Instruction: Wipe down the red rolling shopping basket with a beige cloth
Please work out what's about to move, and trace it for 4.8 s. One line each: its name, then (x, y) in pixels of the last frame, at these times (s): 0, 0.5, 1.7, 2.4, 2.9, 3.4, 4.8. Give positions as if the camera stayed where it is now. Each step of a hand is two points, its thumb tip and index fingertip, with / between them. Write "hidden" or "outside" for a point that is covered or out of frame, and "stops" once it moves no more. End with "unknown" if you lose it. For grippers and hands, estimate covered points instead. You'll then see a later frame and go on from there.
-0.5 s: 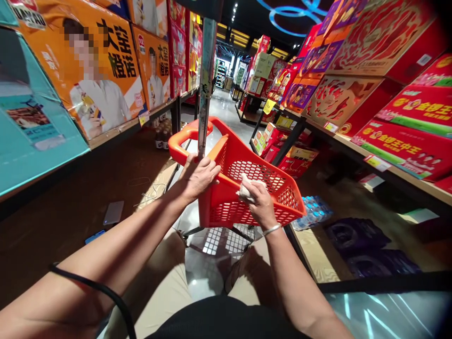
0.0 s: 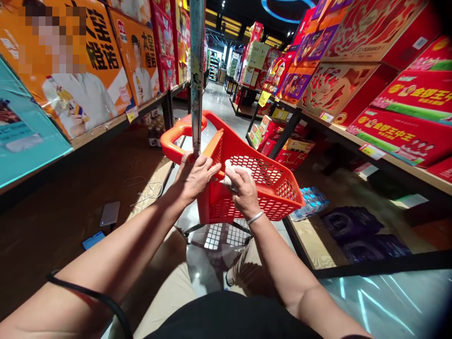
red rolling shopping basket: (233, 174) hidden (223, 168) (223, 172) (223, 171) (218, 171) (214, 169)
beige cloth: (233, 174) (266, 185) (221, 196) (221, 212) (240, 189) (251, 185) (256, 195)
right hand: (230, 186)/(226, 172) (260, 192)/(260, 182) (207, 209)/(200, 209) (225, 219)/(218, 216) (238, 197)/(238, 190) (251, 195)/(249, 188) (252, 206)/(249, 201)

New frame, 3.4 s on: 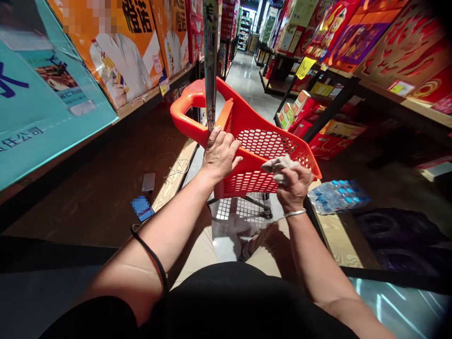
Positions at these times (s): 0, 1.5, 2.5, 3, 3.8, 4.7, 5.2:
red rolling shopping basket: (247, 149) (242, 147) (235, 144) (233, 146) (232, 141) (230, 134) (225, 131)
beige cloth: (280, 168) (283, 180) (300, 179) (262, 166) (288, 175) (275, 174) (251, 177)
left hand: (240, 158)/(238, 145) (245, 162)/(249, 152) (237, 158)/(249, 153) (235, 161)/(248, 151) (240, 151)/(237, 145) (243, 159)/(250, 151) (240, 159)/(248, 150)
right hand: (279, 179)/(278, 171) (277, 190)/(275, 185) (288, 188)/(290, 181) (267, 174)/(262, 157) (284, 181)/(285, 170) (267, 193)/(259, 190) (257, 186)/(246, 180)

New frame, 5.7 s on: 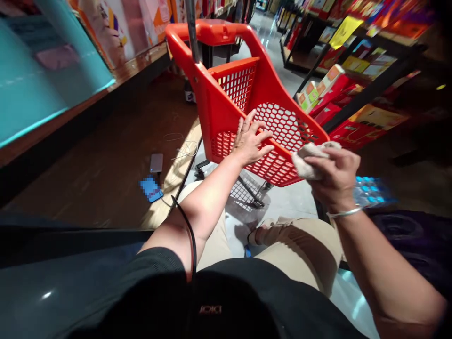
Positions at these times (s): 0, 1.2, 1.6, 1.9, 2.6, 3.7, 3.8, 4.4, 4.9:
red rolling shopping basket: (247, 113) (253, 112) (252, 110) (251, 107) (248, 109) (253, 107) (253, 107) (254, 107) (253, 112)
beige cloth: (311, 160) (287, 181) (307, 169) (285, 175) (282, 172) (264, 190) (266, 189) (285, 182) (305, 160)
left hand: (271, 148)/(270, 138) (276, 164)/(270, 153) (271, 158)/(263, 152) (268, 160)/(267, 160) (267, 168)/(269, 162) (276, 178)/(271, 170) (277, 179)/(268, 170) (276, 174)/(260, 170) (272, 179)/(254, 170)
right hand: (297, 173)/(297, 166) (287, 188)/(282, 180) (297, 178)/(295, 173) (285, 183)/(282, 176) (278, 176)/(279, 166) (269, 192)/(264, 184) unknown

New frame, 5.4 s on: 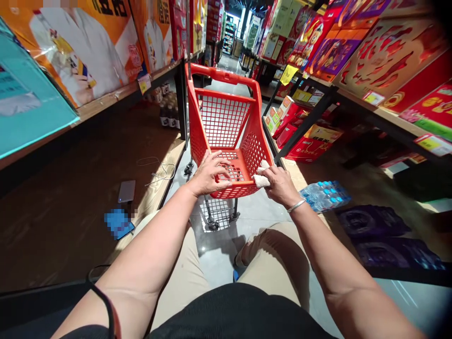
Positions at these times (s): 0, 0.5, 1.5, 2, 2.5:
red rolling shopping basket: (226, 139) (233, 141) (234, 146) stops
beige cloth: (262, 175) (243, 185) (263, 160) (254, 175) (244, 196)
left hand: (230, 183)/(228, 180) (230, 179)/(223, 181) (234, 186)/(220, 187) (230, 185)/(219, 186) (227, 183)/(216, 184)
right hand: (266, 184)/(258, 174) (249, 193)/(240, 183) (259, 160)/(256, 149) (246, 183)/(251, 171) (234, 205)/(236, 191)

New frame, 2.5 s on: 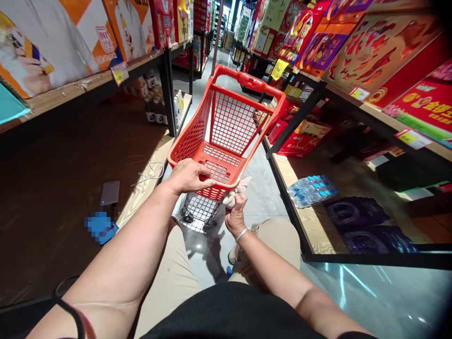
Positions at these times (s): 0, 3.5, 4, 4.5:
red rolling shopping basket: (220, 143) (234, 141) (232, 139) (231, 139)
beige cloth: (235, 194) (263, 160) (237, 163) (238, 165)
left hand: (216, 182)/(204, 184) (224, 181)/(219, 185) (222, 184)/(216, 189) (218, 189)/(219, 189)
right hand: (224, 204)/(226, 190) (250, 167)/(261, 156) (233, 178)/(229, 171) unknown

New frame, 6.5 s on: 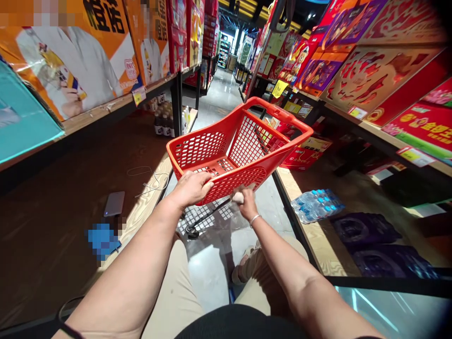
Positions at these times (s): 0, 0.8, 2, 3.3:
red rolling shopping basket: (234, 153) (232, 153) (241, 160) (239, 158)
beige cloth: (239, 197) (245, 162) (257, 165) (312, 155)
left hand: (213, 183)/(211, 186) (220, 180)/(223, 174) (231, 182)/(233, 168) (238, 177)/(238, 165)
right hand: (243, 201)/(240, 190) (247, 174)/(236, 167) (258, 174)/(252, 161) (297, 166)/(295, 152)

